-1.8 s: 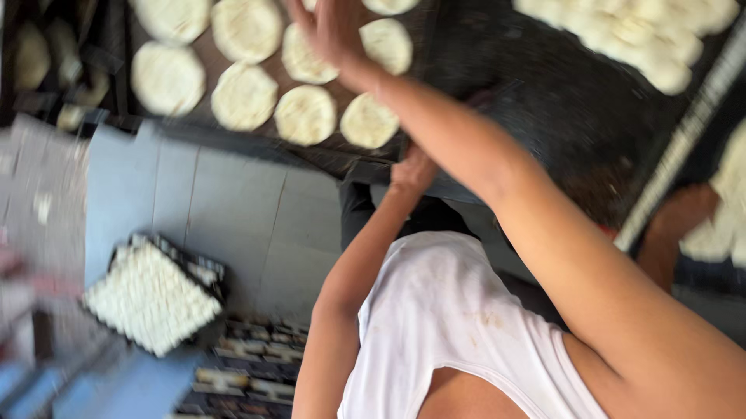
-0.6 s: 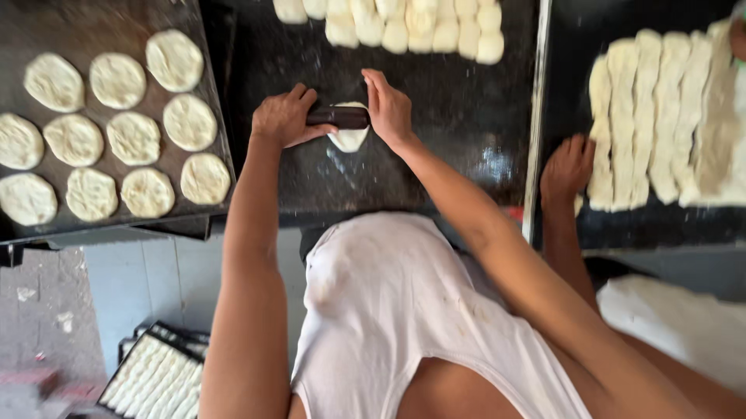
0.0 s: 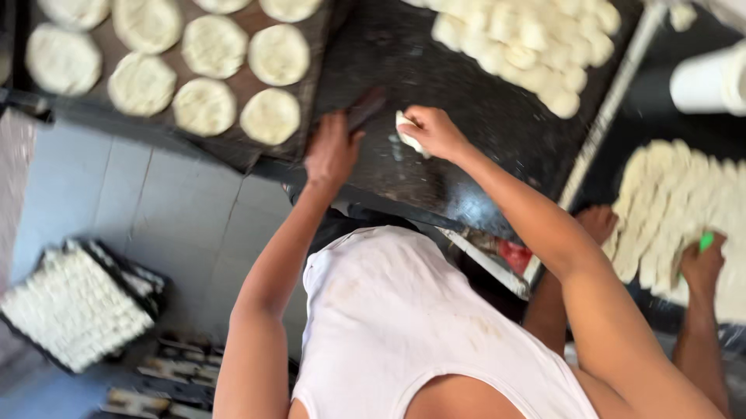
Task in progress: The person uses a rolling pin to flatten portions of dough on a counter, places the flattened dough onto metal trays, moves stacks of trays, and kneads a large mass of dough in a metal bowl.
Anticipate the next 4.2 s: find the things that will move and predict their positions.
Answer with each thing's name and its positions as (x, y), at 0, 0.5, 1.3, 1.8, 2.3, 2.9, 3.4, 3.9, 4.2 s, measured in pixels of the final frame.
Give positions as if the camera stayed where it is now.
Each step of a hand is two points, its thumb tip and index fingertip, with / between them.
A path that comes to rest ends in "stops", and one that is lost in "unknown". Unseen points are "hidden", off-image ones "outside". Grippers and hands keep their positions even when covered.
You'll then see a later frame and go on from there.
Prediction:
dark wooden rolling pin: (364, 108) (367, 108) (372, 107) (421, 104) (361, 99) (369, 112) (366, 115) (368, 96) (365, 104)
piece of dough: (409, 132) hidden hidden hidden hidden outside stops
piece of dough: hidden hidden (415, 118) (422, 124) (414, 126) outside outside stops
piece of dough: hidden hidden hidden hidden hidden hidden hidden (441, 91) (421, 102)
left hand: (359, 135)/(340, 113) (363, 147)/(362, 119) (359, 128)/(340, 104) (409, 103)/(390, 74) (358, 126)/(336, 109) (356, 134)/(343, 107) (353, 136)/(341, 110) (360, 122)/(338, 103) (359, 127)/(337, 108)

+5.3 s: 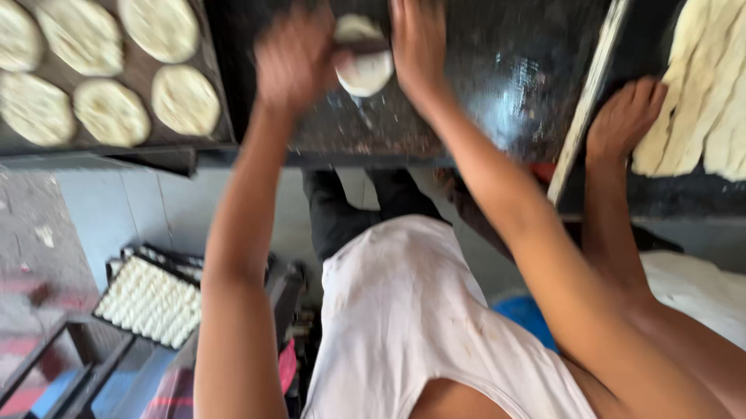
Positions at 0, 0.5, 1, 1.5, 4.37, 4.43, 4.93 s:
dark wooden rolling pin: (359, 49) (334, 44) (308, 39) (297, 44) (293, 41) (295, 39) (299, 35)
piece of dough: (362, 57) (295, 73) outside outside hidden hidden hidden
piece of dough: hidden hidden hidden hidden (371, 32) (376, 36) (365, 55)
left hand: (341, 50)/(319, 22) (296, 86)/(263, 65) (299, 98)/(275, 68) (301, 76)/(265, 51) (298, 66)/(260, 50) (299, 63)/(261, 49) (309, 66)/(270, 50)

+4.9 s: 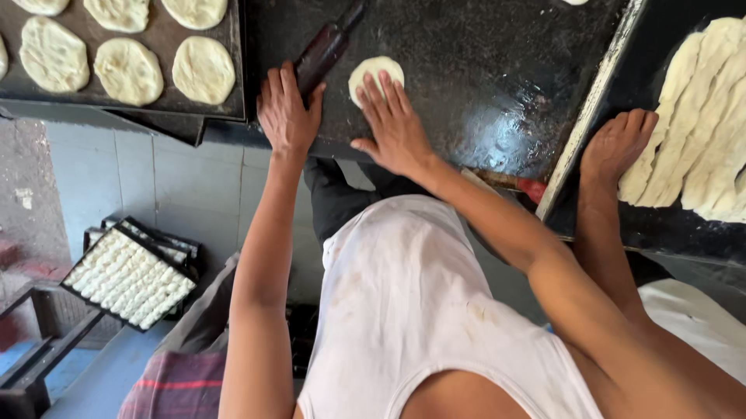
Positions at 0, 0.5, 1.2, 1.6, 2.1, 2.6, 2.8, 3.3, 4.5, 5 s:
dark wooden rolling pin: (319, 56) (368, 76) (319, 61) (320, 85) (322, 113) (318, 109) (315, 98) (312, 94) (342, 55) (339, 52)
metal tray of dough rounds: (117, 35) (117, 35) (117, 35) (117, 35) outside outside outside outside hidden hidden
left hand: (324, 84)/(291, 65) (362, 90)/(337, 52) (315, 95)/(290, 72) (304, 109)/(298, 73) (149, 86)/(159, 97) outside outside outside (323, 86)/(306, 49) (321, 82)/(303, 44)
right hand: (353, 139)/(361, 88) (403, 59)/(402, 53) unknown

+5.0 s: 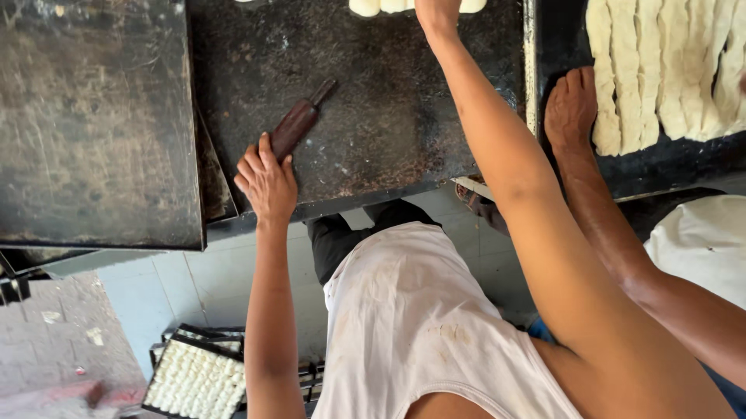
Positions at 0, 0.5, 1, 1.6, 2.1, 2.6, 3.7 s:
dark wooden rolling pin: (293, 128) (279, 122) (268, 82) (275, 82) (280, 79) (283, 90) (319, 165)
piece of dough: hidden hidden hidden (364, 49) (337, 83) (321, 112) (184, 204)
left hand: (288, 157)/(261, 135) (279, 148)/(252, 127) (269, 122)/(240, 95) (273, 115)/(243, 87) (269, 114)/(245, 84) (271, 125)/(248, 91) (319, 179)/(293, 153)

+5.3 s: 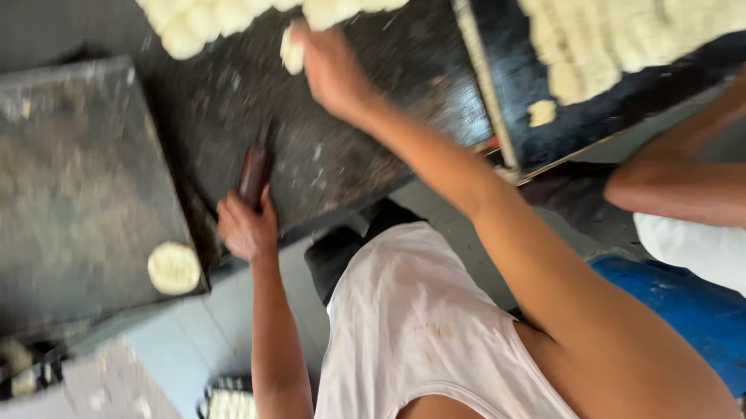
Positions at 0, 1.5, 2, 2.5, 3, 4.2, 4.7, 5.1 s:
dark wooden rolling pin: (254, 176) (236, 158) (245, 131) (248, 135) (246, 133) (257, 126) (248, 118) (245, 110)
piece of dough: hidden (359, 121) (341, 123) (342, 125) (324, 130) hidden hidden (312, 151)
left hand: (266, 186)/(231, 190) (257, 173)/(223, 178) (254, 149)/(223, 134) (259, 152)/(228, 140) (256, 152)/(225, 138) (261, 156)/(233, 133) (259, 145)/(225, 118) (261, 133)/(221, 113)

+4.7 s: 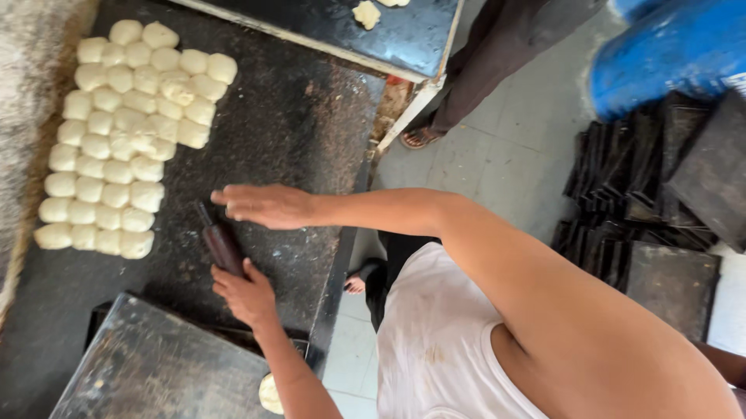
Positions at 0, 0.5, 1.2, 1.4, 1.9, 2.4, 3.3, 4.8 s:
dark wooden rolling pin: (223, 249) (216, 247) (257, 237) (291, 257) (258, 278) (261, 268) (248, 287) (285, 251)
piece of dough: hidden (280, 225) (267, 235) (267, 235) (256, 372) (222, 390) (225, 378) (225, 378)
piece of dough: hidden hidden hidden hidden hidden hidden (201, 182) (260, 241)
left hand: (247, 258)/(209, 265) (240, 249)/(204, 264) (253, 245)/(224, 256) (301, 270)/(269, 270) (288, 290)/(261, 297) (292, 287)/(261, 287) (272, 294)/(248, 312) (288, 259)/(261, 269)
right hand: (256, 218)/(225, 215) (301, 274)/(273, 236) unknown

